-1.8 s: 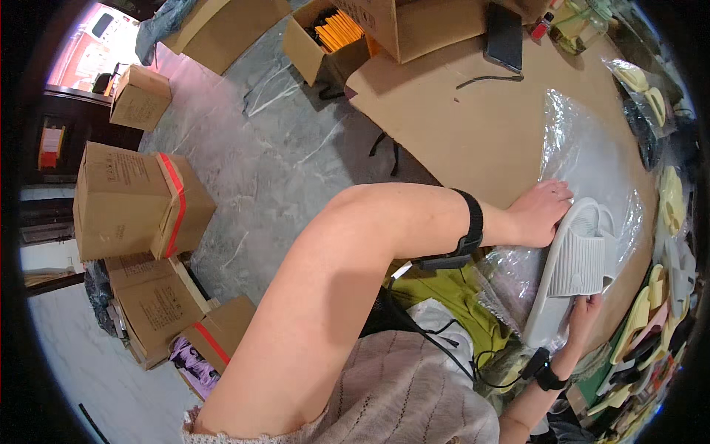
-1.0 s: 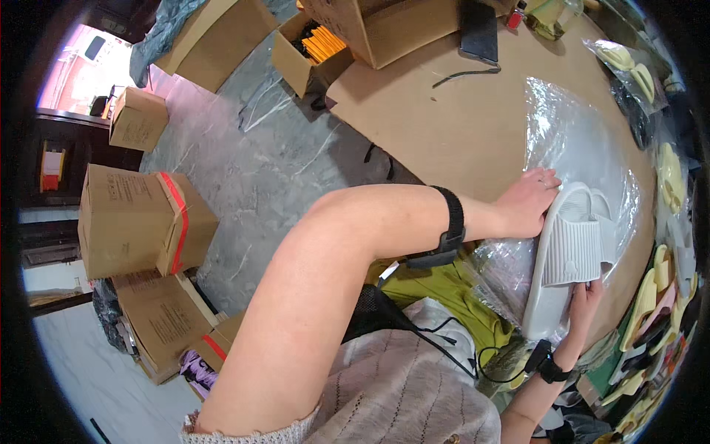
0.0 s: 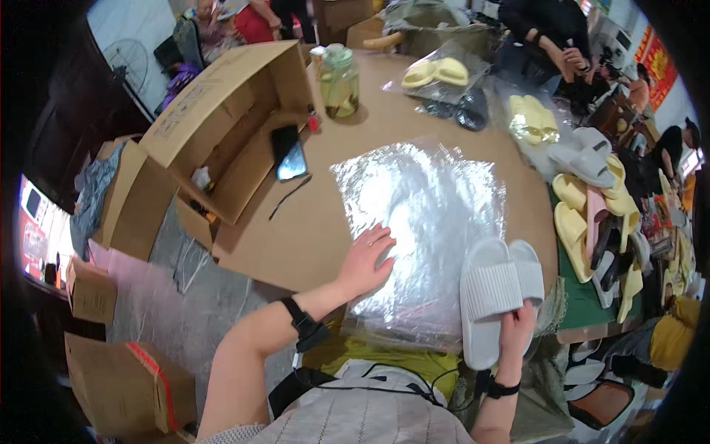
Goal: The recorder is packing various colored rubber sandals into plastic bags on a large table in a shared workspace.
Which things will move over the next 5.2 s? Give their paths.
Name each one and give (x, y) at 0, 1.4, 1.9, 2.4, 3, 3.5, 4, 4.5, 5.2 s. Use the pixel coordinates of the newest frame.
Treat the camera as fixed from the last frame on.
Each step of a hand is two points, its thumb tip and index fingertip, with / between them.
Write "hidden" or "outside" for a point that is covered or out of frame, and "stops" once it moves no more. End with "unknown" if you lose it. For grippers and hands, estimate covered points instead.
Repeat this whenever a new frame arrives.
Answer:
pair of light gray sandals: (499, 293) (498, 312) (513, 328) (471, 326) (469, 324) (464, 316) (452, 247) (453, 253) (446, 240)
clear plastic bag: (416, 239) (416, 239) (416, 239) (421, 245) (428, 248) (432, 249) (441, 254) (446, 255) (441, 249)
left hand: (390, 260)/(392, 242) (398, 299)/(416, 248) (421, 284)/(431, 271) (419, 266)/(427, 255) (437, 289)/(453, 277) (442, 304)/(463, 288) (450, 343)/(479, 331) (397, 275)/(403, 239) (397, 275)/(397, 236)
right hand: (508, 311)/(510, 304) (501, 327)/(515, 312) (518, 343)/(527, 336) (474, 352)/(485, 341) (462, 339)/(474, 333) (457, 318)/(470, 318) (457, 253)/(466, 255) (435, 396)/(423, 366) (447, 232)/(457, 238)

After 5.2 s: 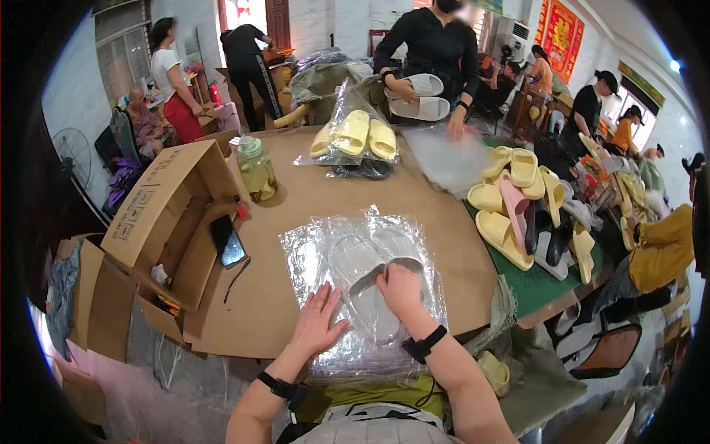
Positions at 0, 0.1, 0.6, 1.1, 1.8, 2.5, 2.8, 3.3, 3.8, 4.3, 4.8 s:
pair of light gray sandals: (377, 280) (379, 279) (506, 345) (498, 377) (506, 359) stops
clear plastic bag: (375, 289) (378, 286) (506, 345) (494, 376) (506, 359) stops
black sandal: (536, 224) (536, 224) (536, 224) (536, 224) (536, 224) (496, 225) (427, 264) (416, 277) stops
stack of clear plastic bags: hidden hidden hidden hidden hidden (660, 145) (660, 145) (660, 145) (660, 145) (624, 249) (674, 238)
left hand: (346, 322)/(336, 290) (344, 320)/(329, 287) (339, 322)/(326, 287) (323, 322)/(311, 289) (341, 321)/(327, 289) (343, 321)/(329, 292) (344, 321)/(329, 292) (342, 324)/(329, 292) (331, 323)/(319, 292) (338, 322)/(327, 292) (341, 321)/(327, 291)
right hand: (378, 274)/(389, 276) (381, 275)/(391, 278) (506, 347)/(508, 341) (490, 381)/(485, 374) (517, 254)/(531, 249) (476, 266)/(487, 249) (421, 316)/(424, 289) (480, 307)/(477, 297) (580, 264)/(585, 269) (561, 287)/(555, 292) (577, 277)/(577, 270)

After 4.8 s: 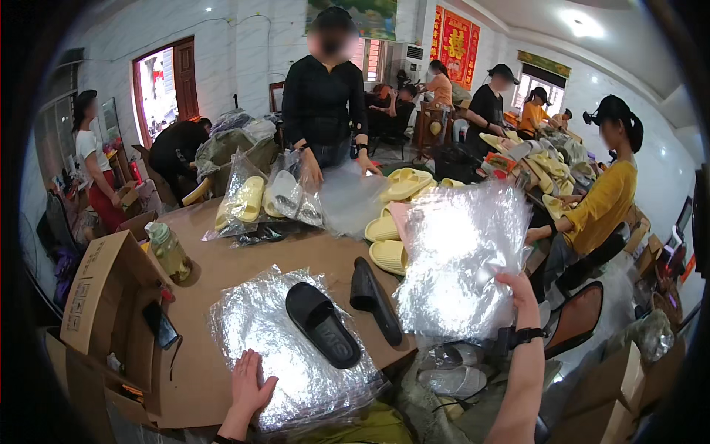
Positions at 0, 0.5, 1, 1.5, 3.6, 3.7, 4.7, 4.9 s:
black sandal: (323, 324) (323, 324) (323, 324) (323, 324) (323, 324) (323, 324) (334, 296) (367, 278)
stack of clear plastic bags: (461, 261) (386, 234) (260, 204) (236, 314) (265, 360) (264, 360) (275, 356) (288, 349)
left hand: (275, 381)/(254, 356) (270, 382)/(258, 355) (281, 384)/(271, 354) (257, 350)/(261, 350) (197, 342)/(197, 332) (196, 347)/(196, 340) (230, 359)/(210, 345) (246, 352)/(220, 336)
right hand: (498, 276)/(497, 268) (500, 230)/(489, 224) (307, 226)/(299, 224) (258, 323)/(254, 331) (327, 328)/(337, 312) (327, 330)/(336, 313) (336, 294)/(339, 296) (372, 277)/(373, 283)

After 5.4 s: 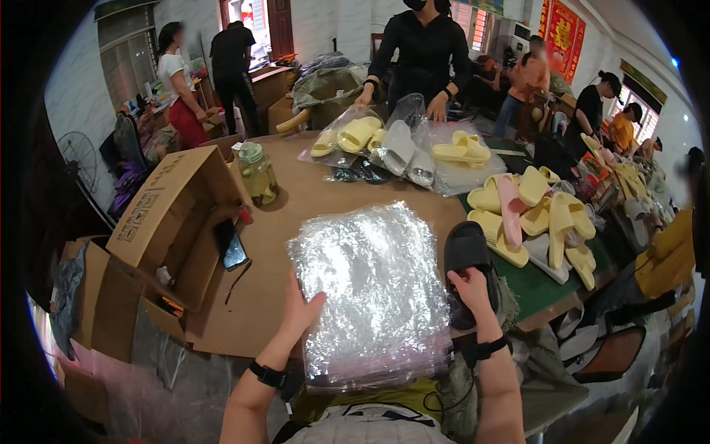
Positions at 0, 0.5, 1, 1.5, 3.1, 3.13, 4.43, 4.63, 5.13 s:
black sandal: (466, 270) (465, 263) (447, 263) (460, 266) (466, 335) (462, 335) (358, 310) (360, 304) (359, 311)
black sandal: (489, 283) (480, 269) (471, 256) (477, 251) (499, 308) (495, 306) (400, 288) (398, 282) (396, 289)
left hand: (323, 296)/(294, 268) (353, 322)/(348, 293) (356, 319)/(350, 292) (359, 320)/(352, 292) (368, 327)/(376, 308) (369, 326)/(378, 308) (372, 328)/(383, 303) (380, 332)/(393, 306) (363, 321)/(371, 295)
right hand: (449, 272)/(456, 276) (469, 272)/(482, 268) (460, 273)/(475, 265) (478, 264)/(483, 261) (485, 330)/(493, 319) (483, 332)/(491, 317) (380, 303)/(386, 300) (377, 298)/(384, 296) (381, 299)/(390, 295)

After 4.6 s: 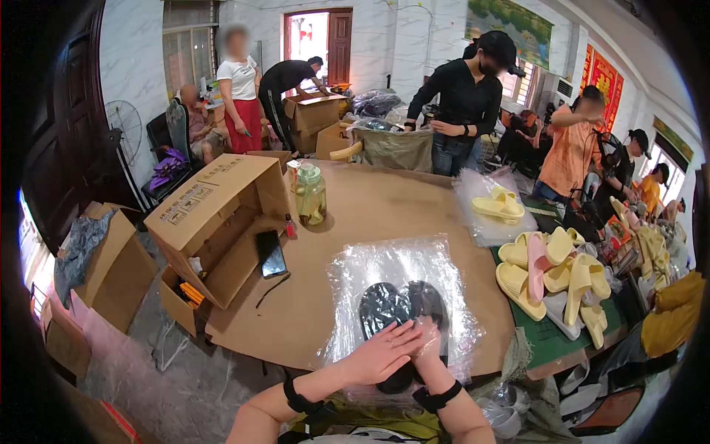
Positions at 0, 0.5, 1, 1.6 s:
black sandal: (387, 334) (387, 339) (386, 328) (400, 315)
black sandal: (427, 320) (426, 325) (429, 317) (440, 304)
clear plastic bag: (399, 311) (401, 311) (404, 316) (412, 318)
left hand: (407, 360)/(424, 339) (394, 347)/(407, 325) (405, 365)/(420, 340) (377, 361)/(387, 326)
right hand: (404, 331)/(412, 331) (409, 332)/(419, 330) (405, 322)/(414, 322) (423, 315)/(433, 313)

